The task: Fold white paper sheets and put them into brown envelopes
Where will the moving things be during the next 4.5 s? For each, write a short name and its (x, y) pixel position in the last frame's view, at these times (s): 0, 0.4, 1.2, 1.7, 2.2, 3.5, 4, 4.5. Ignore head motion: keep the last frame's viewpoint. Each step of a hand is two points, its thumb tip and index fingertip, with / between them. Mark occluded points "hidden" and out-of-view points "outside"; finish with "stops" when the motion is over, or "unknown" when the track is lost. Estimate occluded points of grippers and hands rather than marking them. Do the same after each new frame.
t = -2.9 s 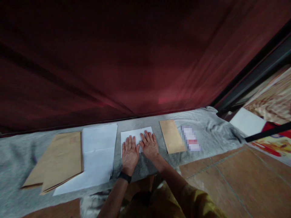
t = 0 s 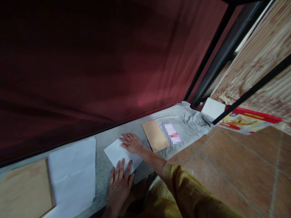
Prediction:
left hand: (131, 175)/(131, 163) (129, 173)/(129, 162) (114, 178)/(115, 178) (113, 170)/(112, 169) (124, 174)/(124, 164) (125, 166)/(120, 156) (122, 162)/(117, 153) (121, 163)/(116, 153)
right hand: (121, 147)/(120, 140) (132, 164)/(130, 156) (140, 161)/(140, 162) (138, 155)/(138, 154) (135, 150)/(136, 151) (124, 154)/(121, 148) (124, 156)/(123, 147) (127, 152)/(127, 142)

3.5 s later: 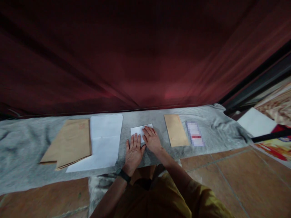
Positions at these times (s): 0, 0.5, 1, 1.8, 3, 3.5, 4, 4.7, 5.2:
folded white paper sheet: (142, 134) (142, 134) (142, 134) (142, 133) (138, 138) (143, 147) (142, 133) (144, 139) (145, 141)
left hand: (143, 146)/(140, 136) (141, 142)/(138, 133) (140, 142)/(138, 133) (142, 144)/(142, 135) (132, 132)/(128, 128) (140, 137)/(137, 134) (140, 143)/(138, 140) (136, 144)/(135, 140) (147, 143)/(145, 136)
right hand: (144, 136)/(143, 130) (144, 138)/(144, 130) (147, 135)/(148, 127) (150, 138)/(151, 129) (147, 137)/(147, 140) (147, 137)/(150, 139) unknown

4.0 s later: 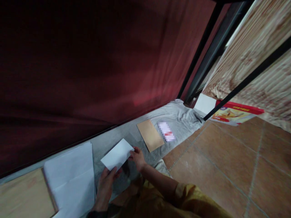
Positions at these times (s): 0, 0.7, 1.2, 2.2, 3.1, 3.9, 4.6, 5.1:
folded white paper sheet: (118, 155) (122, 159) (123, 161) (124, 160) (123, 160) (120, 163) stops
left hand: (117, 167)/(115, 164) (114, 169)/(113, 165) (124, 163)/(121, 156) (118, 172)/(114, 161) (120, 168)/(114, 160) (112, 165)/(114, 161) (124, 179)/(122, 167) (122, 187)/(113, 176)

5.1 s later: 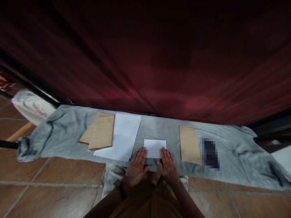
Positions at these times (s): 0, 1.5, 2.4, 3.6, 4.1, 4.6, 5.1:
folded white paper sheet: (155, 148) (155, 147) (155, 147) (156, 148) (155, 147) (155, 147) (160, 141)
left hand: (149, 165)/(148, 151) (152, 153)/(152, 142) (151, 167)/(153, 155) (150, 159)/(153, 151) (148, 157)/(154, 150) (149, 149)/(145, 140) (154, 147)/(151, 143)
right hand: (159, 162)/(162, 151) (158, 148)/(160, 139) (164, 155)/(165, 146) (160, 161)/(160, 151) (158, 159)/(158, 150) (159, 157)/(157, 150) (164, 149)/(160, 146)

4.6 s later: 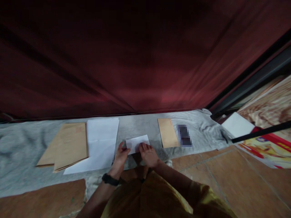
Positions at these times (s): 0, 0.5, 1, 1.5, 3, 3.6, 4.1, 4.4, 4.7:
folded white paper sheet: (137, 144) (140, 137) (138, 143) (137, 144) (138, 146) (138, 148) (138, 147) (138, 146) (146, 140)
brown envelope: (71, 145) (71, 145) (71, 145) (71, 145) (71, 145) (70, 147) (77, 140) (110, 135) (117, 136)
left hand: (131, 148)/(127, 141) (135, 144)/(133, 142) (130, 146)/(126, 136) (131, 147)/(127, 136) (132, 147)/(131, 142) (67, 154)/(56, 155) (75, 149)/(75, 144) (118, 142)/(113, 138) (124, 144)/(120, 139)
right hand: (143, 152)/(140, 147) (144, 142)/(141, 142) (149, 144)/(149, 143) (140, 148)/(141, 140) (145, 151)/(143, 143) (142, 153)/(140, 145) (142, 153)/(140, 145) (140, 145)/(140, 138) (138, 140)/(136, 139)

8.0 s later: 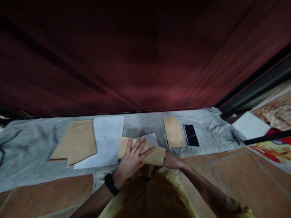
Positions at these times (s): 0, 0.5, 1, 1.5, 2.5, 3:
folded white paper sheet: (148, 142) (148, 142) (148, 142) (148, 145) (153, 140) (155, 138)
brown envelope: (142, 152) (154, 158) (139, 155) (125, 150) (120, 151) (121, 150)
left hand: (144, 163)/(153, 149) (151, 166)/(164, 156) (138, 162)/(144, 146) (127, 156)/(125, 140) (123, 158)/(120, 142) (123, 157)/(122, 141)

